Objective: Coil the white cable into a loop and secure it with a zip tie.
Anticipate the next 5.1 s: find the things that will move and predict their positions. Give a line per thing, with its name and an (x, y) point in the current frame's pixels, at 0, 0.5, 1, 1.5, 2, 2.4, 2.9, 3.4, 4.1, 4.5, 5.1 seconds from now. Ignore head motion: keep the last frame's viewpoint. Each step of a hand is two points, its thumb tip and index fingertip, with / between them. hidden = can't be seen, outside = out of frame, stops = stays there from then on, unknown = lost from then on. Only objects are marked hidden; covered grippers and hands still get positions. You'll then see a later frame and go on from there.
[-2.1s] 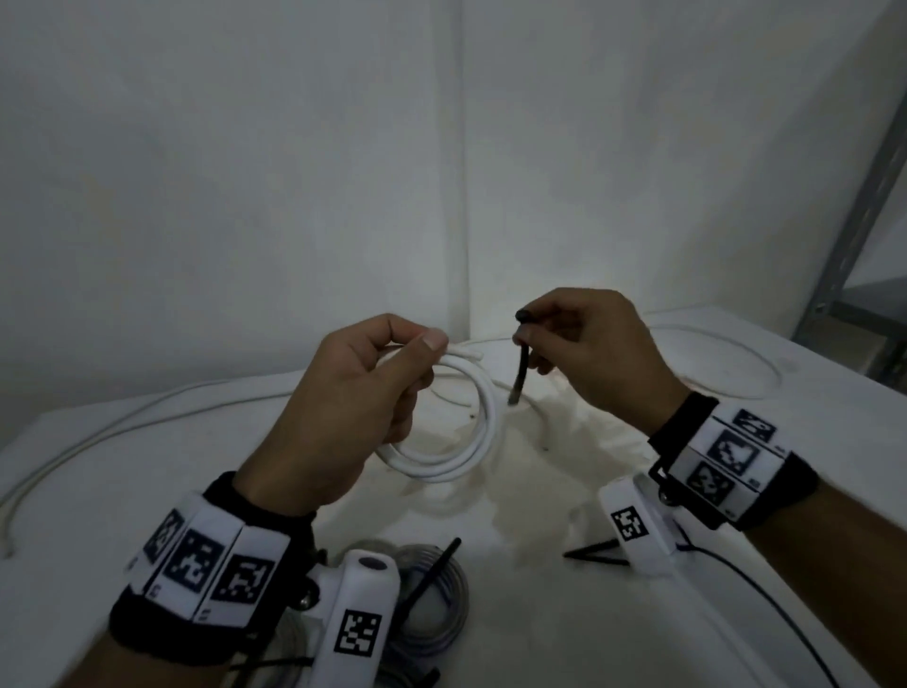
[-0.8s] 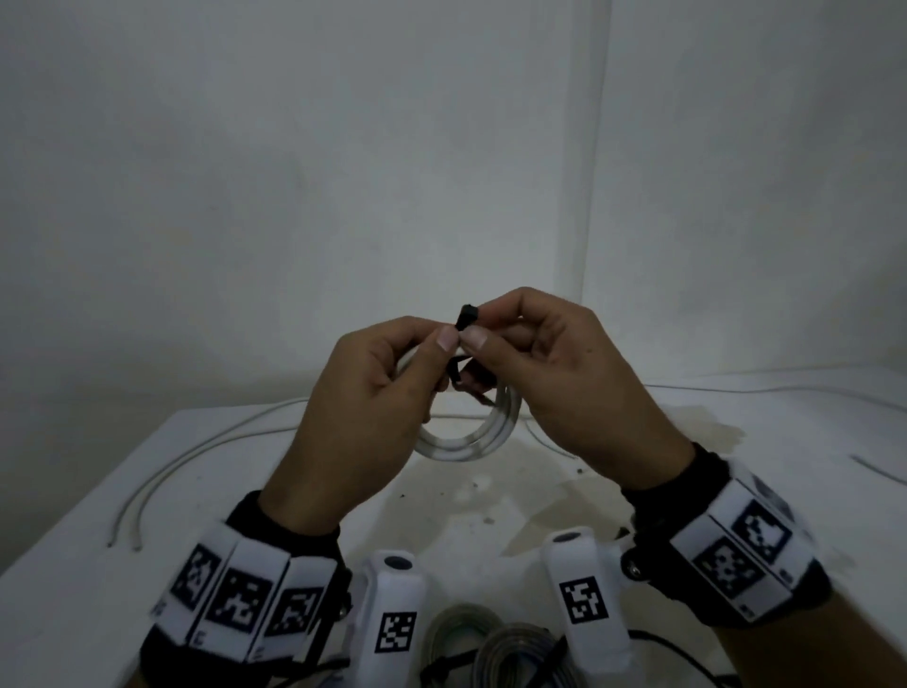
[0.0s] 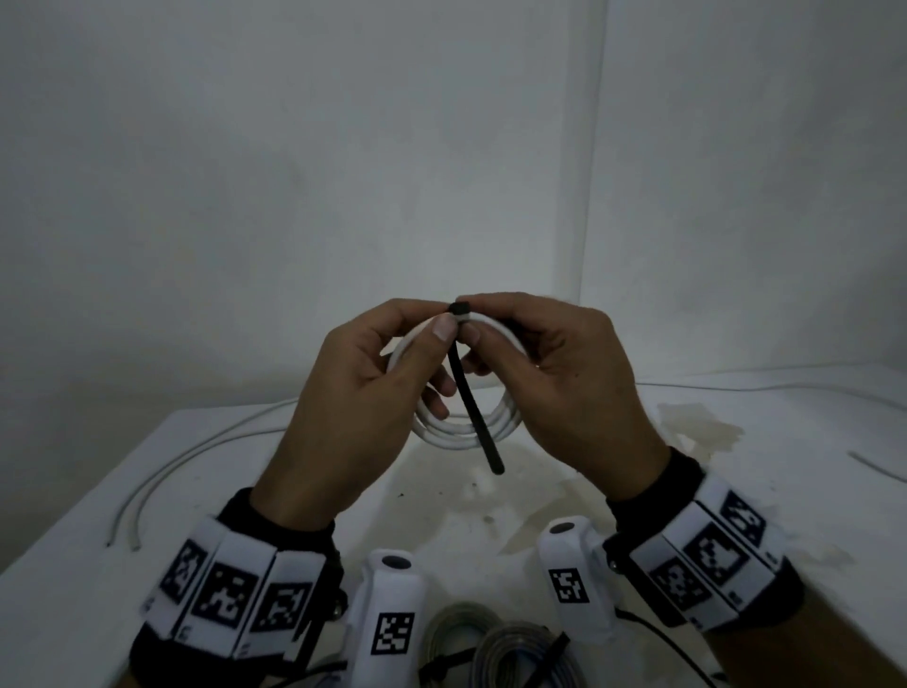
coiled white cable: (456, 383) (428, 372) (433, 376) (436, 379) (433, 385) (442, 399) (505, 453) (458, 428) (420, 394) (445, 340) (430, 412)
black zip tie: (465, 389) (408, 305) (441, 351) (454, 347) (452, 349) (462, 343) (527, 349) (480, 372) (449, 341) (444, 374) (437, 422)
left hand: (443, 318)/(467, 321) (408, 319)/(424, 312) (420, 320)/(423, 292) (437, 326)/(442, 293) (435, 331)/(443, 305) (453, 353)/(467, 328) (507, 379)/(538, 376) (469, 364)/(465, 366) (410, 313)/(419, 313) (440, 336)/(462, 359) (404, 408)/(431, 443)
right hand: (475, 326)/(460, 305) (433, 374)/(419, 330) (465, 317)/(451, 363) (465, 317)/(449, 357) (462, 323)/(453, 324) (469, 333)/(455, 321) (529, 297)/(534, 323) (486, 329)/(477, 351) (464, 345)/(447, 372) (457, 359)/(462, 385) (461, 415)/(454, 432)

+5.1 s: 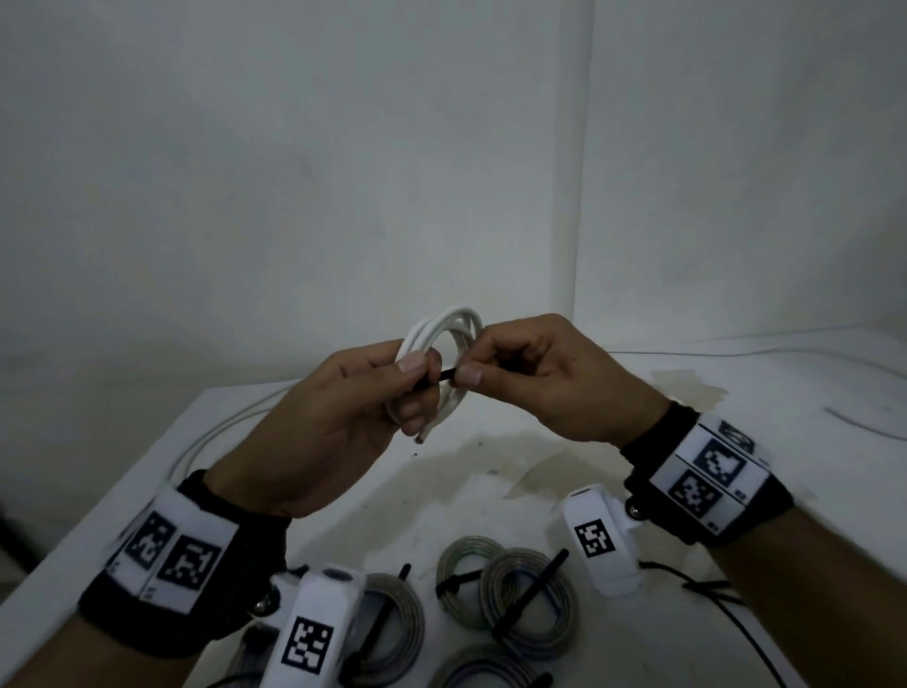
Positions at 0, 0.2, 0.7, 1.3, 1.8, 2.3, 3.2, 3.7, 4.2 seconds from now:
coiled white cable: (438, 366) (429, 384) (400, 446) (391, 587) stops
black zip tie: (444, 374) (435, 392) (371, 449) (355, 584) (398, 564) stops
off-white cable: (251, 413) (251, 413) (251, 413) (398, 390) (364, 376) (464, 377) (412, 329) (436, 344) (428, 328)
left hand: (417, 361)/(439, 387) (409, 383)/(422, 408) (336, 418)/(384, 440) (196, 465)/(180, 455) (370, 372)/(357, 380) (386, 306)/(410, 313) (381, 308)/(408, 327) (419, 347)/(447, 338) (415, 341)/(422, 327)
right hand: (464, 371)/(458, 384) (460, 386)/(456, 397) (412, 446)/(436, 448) (382, 582)/(403, 535) (391, 382)/(379, 386) (538, 325)/(516, 330) (482, 332)/(482, 346) (468, 310)/(446, 334) (469, 306)/(450, 343)

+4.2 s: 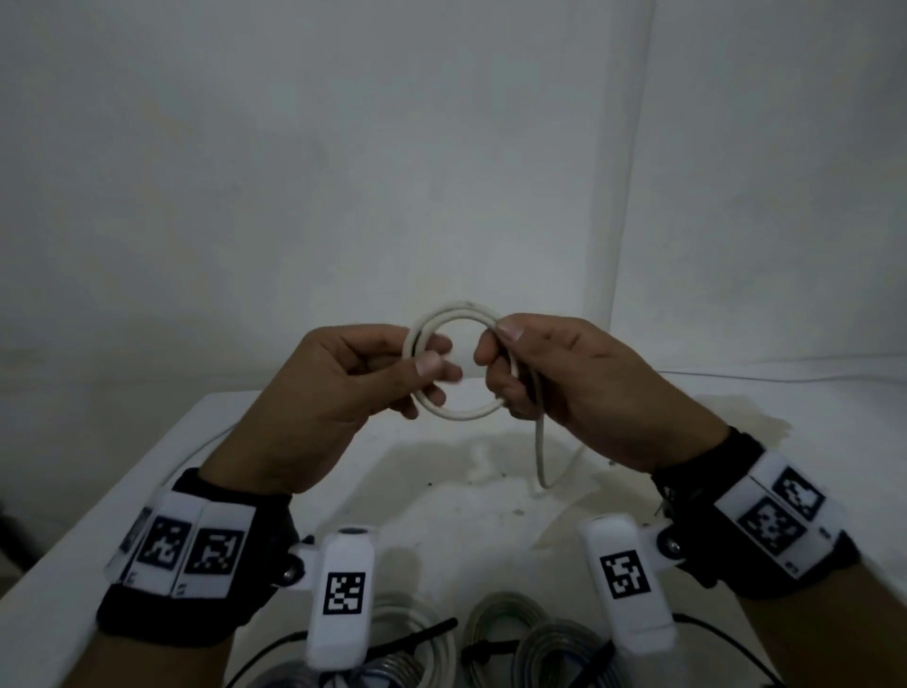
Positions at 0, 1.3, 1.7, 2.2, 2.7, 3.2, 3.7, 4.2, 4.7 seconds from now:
off-white cable: (462, 362) (485, 336) (463, 336) (464, 318) (467, 351) (454, 324) (466, 346) (456, 350) (458, 322)
left hand: (441, 369)/(449, 351) (440, 349)/(470, 347) (422, 326)/(443, 338) (406, 314)/(437, 343) (418, 332)/(460, 363) (413, 317)/(444, 329) (397, 295)/(413, 363) (399, 288)/(401, 367) (399, 305)/(420, 357)
right hand: (508, 326)/(482, 371) (524, 286)/(477, 347) (514, 300)/(469, 337) (532, 289)/(481, 294) (495, 331)/(455, 338) (507, 316)/(461, 323) (509, 305)/(473, 327) (498, 319)/(484, 322) (504, 302)/(459, 315)

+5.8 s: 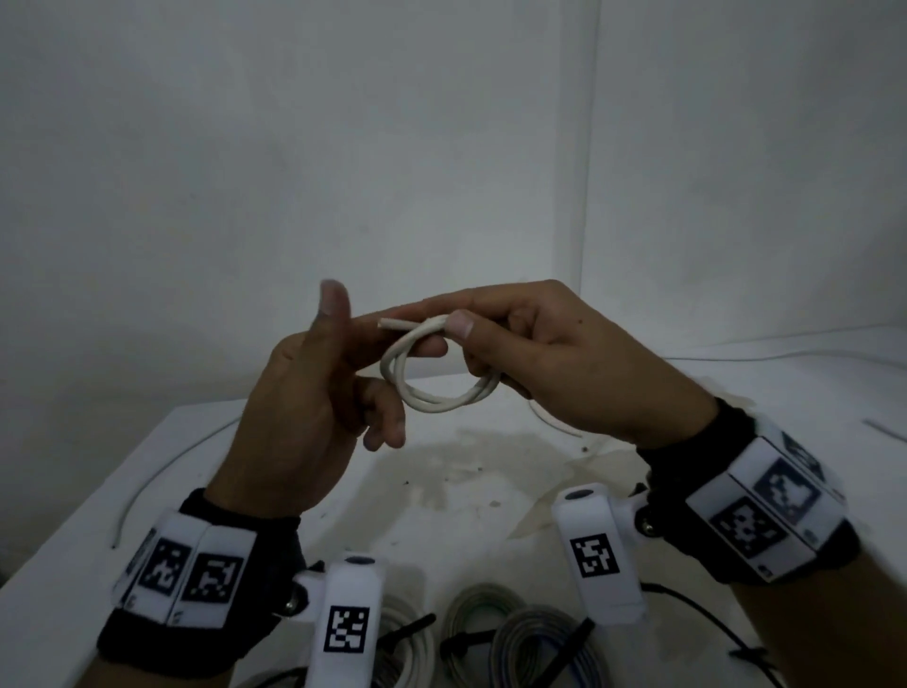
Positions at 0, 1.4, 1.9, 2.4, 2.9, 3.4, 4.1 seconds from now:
off-white cable: (439, 365) (430, 438) (446, 433) (473, 350) (456, 341) (440, 344) (436, 357)
left hand: (343, 296)/(431, 322) (411, 383)/(476, 377) (425, 381)/(471, 387) (417, 329)/(469, 355) (434, 335)/(421, 274) (395, 320)/(416, 329) (384, 332)/(440, 342)
right hand: (448, 309)/(411, 307) (450, 345)/(380, 367) (456, 333)/(383, 350) (475, 278)/(451, 282) (478, 271)/(449, 281) (468, 279)/(439, 285) (467, 281)/(423, 295)

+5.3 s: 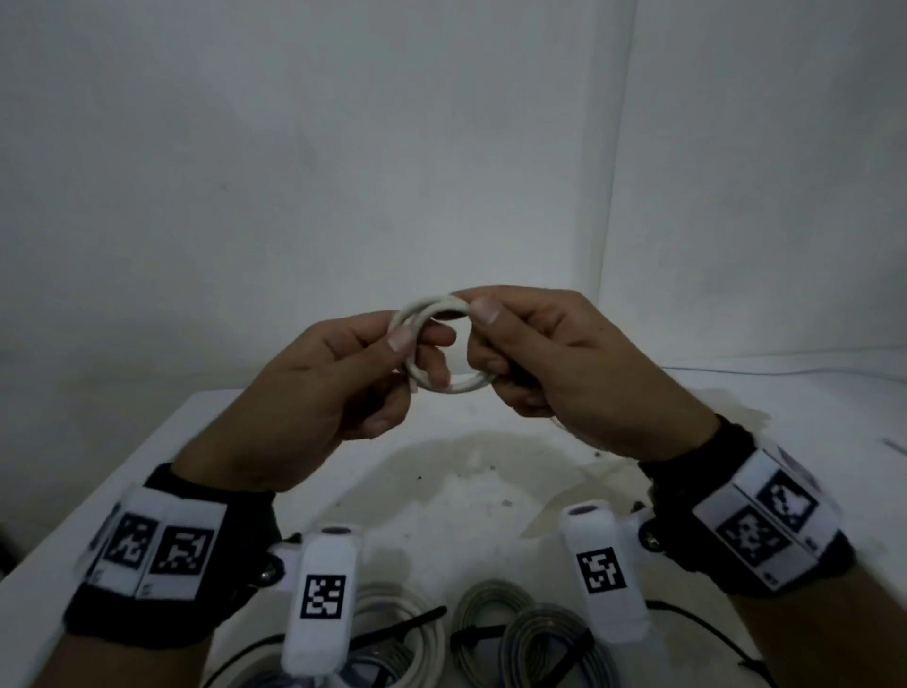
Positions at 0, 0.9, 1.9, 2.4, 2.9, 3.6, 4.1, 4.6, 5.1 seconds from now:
off-white cable: (442, 343) (452, 322) (453, 312) (457, 337) (456, 336) (443, 332) (444, 328) (456, 321) (449, 327)
left hand: (401, 323)/(447, 344) (403, 306)/(430, 341) (397, 305)/(439, 324) (405, 327)/(461, 351) (407, 313)/(450, 345) (410, 303)/(449, 350) (393, 283)/(414, 345) (403, 297)/(429, 340) (390, 298)/(434, 335)
right hand: (486, 299)/(439, 313) (503, 281)/(451, 319) (501, 291)/(452, 313) (489, 306)/(476, 349) (487, 299)/(467, 341) (486, 293)/(439, 314) (495, 288)/(445, 303) (497, 294)/(451, 314) (488, 298)/(447, 320)

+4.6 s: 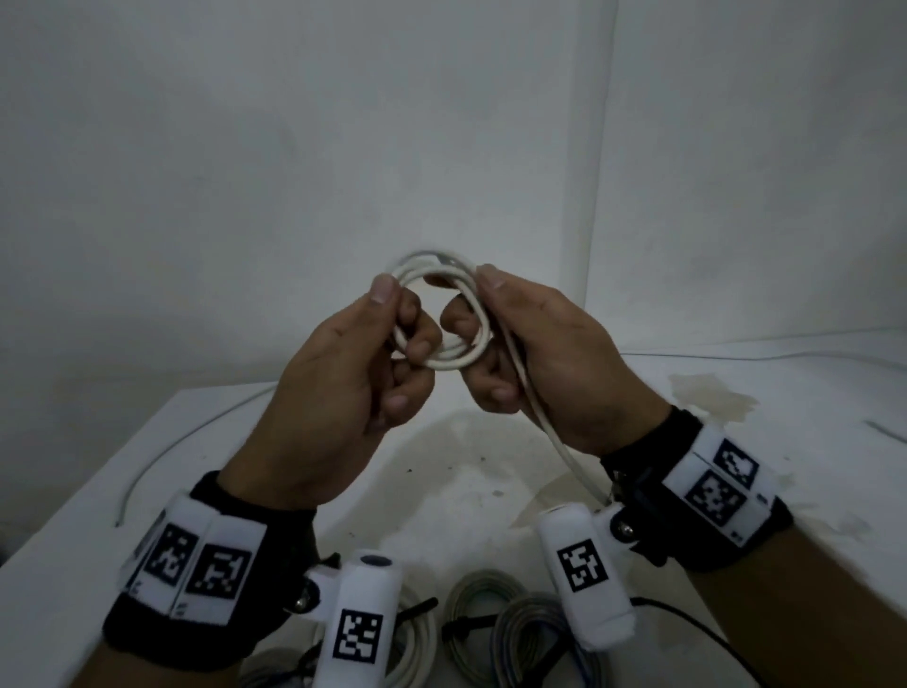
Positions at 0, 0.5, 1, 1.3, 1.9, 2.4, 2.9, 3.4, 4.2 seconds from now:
off-white cable: (439, 309) (432, 315) (435, 339) (442, 322) (437, 334) (435, 308) (451, 313) (443, 311) (444, 320)
left hand: (385, 285)/(412, 328) (371, 286)/(416, 323) (378, 289)/(428, 343) (382, 302)/(423, 335) (373, 286)/(425, 345) (373, 286)/(421, 322) (396, 293)/(431, 335) (384, 287)/(428, 328) (388, 290)/(406, 340)
right hand: (481, 281)/(435, 302) (472, 284)/(430, 307) (471, 296)/(423, 283) (487, 278)/(433, 267) (476, 279)/(438, 321) (490, 268)/(433, 287) (498, 261)/(425, 292) (490, 263)/(452, 297) (489, 263)/(430, 297)

